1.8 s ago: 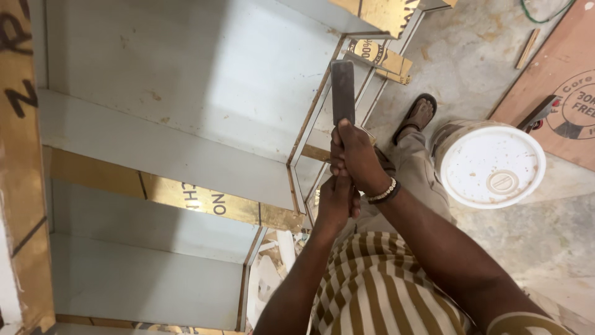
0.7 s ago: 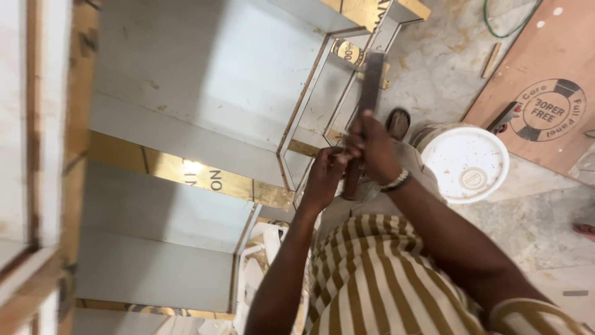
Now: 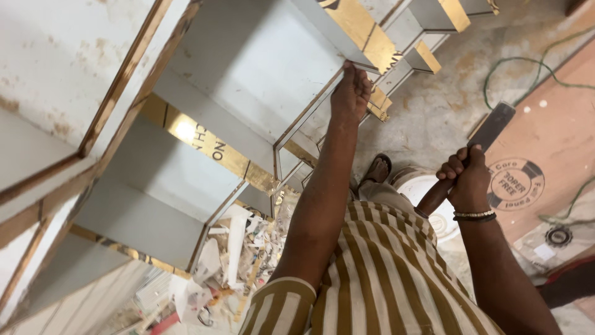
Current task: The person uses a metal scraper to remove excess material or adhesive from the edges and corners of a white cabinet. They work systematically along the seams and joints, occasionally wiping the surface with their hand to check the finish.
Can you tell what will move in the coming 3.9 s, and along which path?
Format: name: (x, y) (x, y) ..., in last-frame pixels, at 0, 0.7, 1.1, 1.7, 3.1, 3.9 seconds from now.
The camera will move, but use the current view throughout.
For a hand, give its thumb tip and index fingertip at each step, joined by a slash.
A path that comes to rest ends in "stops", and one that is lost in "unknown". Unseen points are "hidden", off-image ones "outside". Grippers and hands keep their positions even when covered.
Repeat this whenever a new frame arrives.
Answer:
metal chisel scraper with dark wooden handle: (464, 159) (474, 134) (453, 144) (407, 123) (351, 97) (349, 97)
left hand: (347, 64)/(353, 63) (331, 102)/(322, 97) (325, 102)/(327, 95) (321, 120)/(324, 117) (315, 106)/(339, 105) (312, 105)/(332, 100)
right hand: (476, 145)/(463, 158) (484, 119)/(471, 136) (446, 133)/(447, 142) (423, 142)/(417, 136) (387, 106)/(356, 93) (382, 105)/(349, 94)

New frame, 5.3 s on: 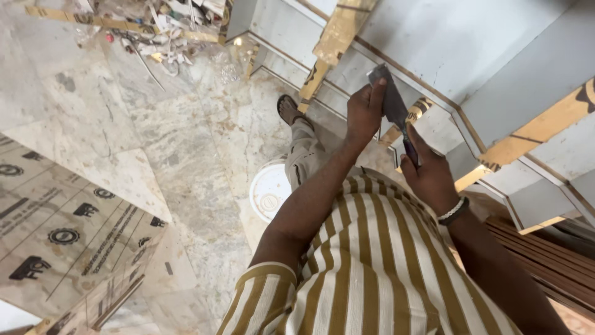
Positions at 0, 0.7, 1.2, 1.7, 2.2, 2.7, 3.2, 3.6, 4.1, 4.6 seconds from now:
metal chisel scraper with dark wooden handle: (400, 120) (386, 100) (383, 101) (383, 102) (403, 142) (395, 167) (401, 178) (418, 177) (451, 202) (469, 221)
left hand: (381, 80)/(383, 101) (361, 66)/(364, 90) (360, 66)/(363, 92) (360, 66)/(362, 90) (360, 44)/(359, 44) (374, 58)/(375, 59) (387, 16)/(410, 47) (362, 25)/(374, 52) (417, 70)/(420, 71) (437, 114)/(440, 106)
right hand: (402, 155)/(410, 120) (395, 144)/(397, 107) (393, 143)/(396, 105) (392, 140)/(394, 102) (397, 179)/(410, 151) (371, 193)/(395, 174) (371, 202)/(397, 187) (391, 204)/(414, 185) (429, 224)/(448, 206) (446, 240)/(463, 225)

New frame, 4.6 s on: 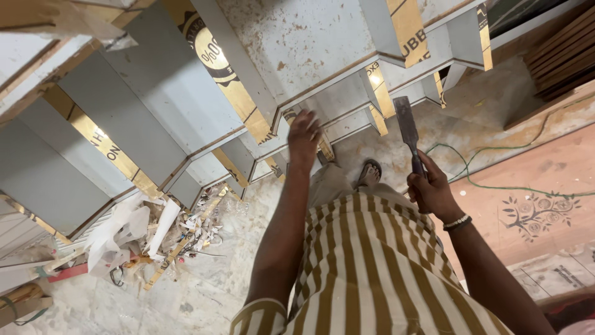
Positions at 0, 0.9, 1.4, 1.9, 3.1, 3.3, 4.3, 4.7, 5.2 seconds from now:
metal chisel scraper with dark wooden handle: (412, 144) (448, 136) (437, 146) (371, 176) (443, 111) (456, 102) (421, 99) (386, 100) (369, 115)
left hand: (304, 121)/(305, 112) (388, 82)/(373, 59) (313, 115)/(315, 108) (296, 128)/(302, 127) (355, 91)/(353, 92) (364, 83)/(361, 82) (327, 105)/(328, 102) (200, 130)/(205, 113) (210, 118)/(213, 97)
right hand: (413, 176)/(415, 150) (449, 164)/(449, 140) (431, 169)/(430, 149) (364, 205)/(370, 184) (467, 136)/(450, 120) (478, 127)/(460, 110) (440, 120)/(430, 117) (406, 125)/(395, 119) (377, 143)/(369, 134)

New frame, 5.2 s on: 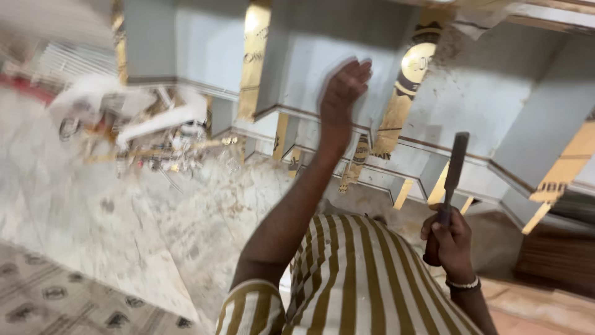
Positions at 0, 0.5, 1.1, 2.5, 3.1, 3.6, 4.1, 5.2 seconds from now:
metal chisel scraper with dark wooden handle: (449, 193) (489, 198) (492, 172) (582, 67) (579, 61) outside (544, 51) (487, 27)
left hand: (348, 74)/(357, 55) (480, 28)/(516, 7) outside outside/(572, 21) outside/(578, 8) outside/(588, 19) outside/(534, 5) outside
right hand: (435, 220)/(433, 206) (471, 226)/(470, 209) (480, 207)/(479, 190) (594, 162)/(589, 148) outside/(584, 103) outside/(573, 103) (583, 145)/(549, 92) (528, 120)/(500, 62)

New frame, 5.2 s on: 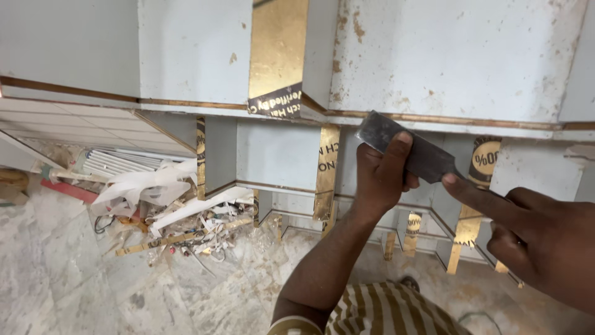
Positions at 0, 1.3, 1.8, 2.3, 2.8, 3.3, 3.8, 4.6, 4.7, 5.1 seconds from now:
metal chisel scraper with dark wooden handle: (452, 173) (466, 180) (460, 179) (426, 172) (449, 175) (456, 172) (442, 241) (425, 287) (411, 281) (437, 286)
left hand: (410, 135)/(422, 162) (411, 140)/(422, 162) (405, 141)/(416, 165) (390, 137)/(401, 160) (397, 139)/(410, 162) (398, 134)/(410, 157) (425, 205)/(428, 213) (380, 164)/(380, 163) (371, 150)/(373, 149) (351, 135)/(355, 115)
right hand: (512, 238)/(474, 188) (510, 230)/(468, 188) (499, 240)/(466, 189) (486, 236)/(454, 185) (505, 227)/(461, 185) (501, 224)/(461, 174) (452, 287)/(468, 244) (406, 277)/(404, 275) (396, 272)/(393, 271) (426, 266)/(420, 265)

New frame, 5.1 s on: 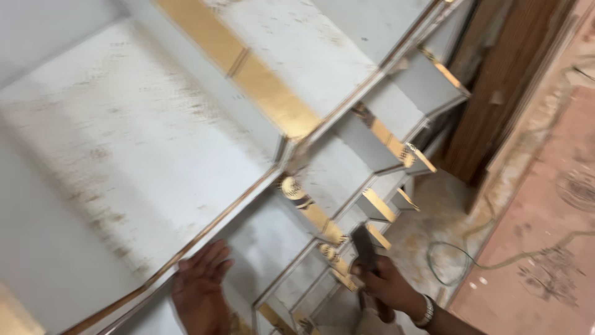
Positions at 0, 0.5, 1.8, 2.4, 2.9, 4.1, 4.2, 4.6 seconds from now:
metal chisel scraper with dark wooden handle: (373, 272) (362, 291) (231, 309) (227, 332) outside outside outside (218, 330)
left hand: (209, 270)/(199, 254) (187, 209)/(212, 197) outside outside outside outside outside outside
right hand: (354, 270)/(354, 273) (345, 291)/(342, 292) (220, 331)/(208, 326) outside/(192, 328) (168, 325)/(190, 329) (175, 324)/(192, 328) (174, 324)/(192, 328) (179, 310)/(192, 308)

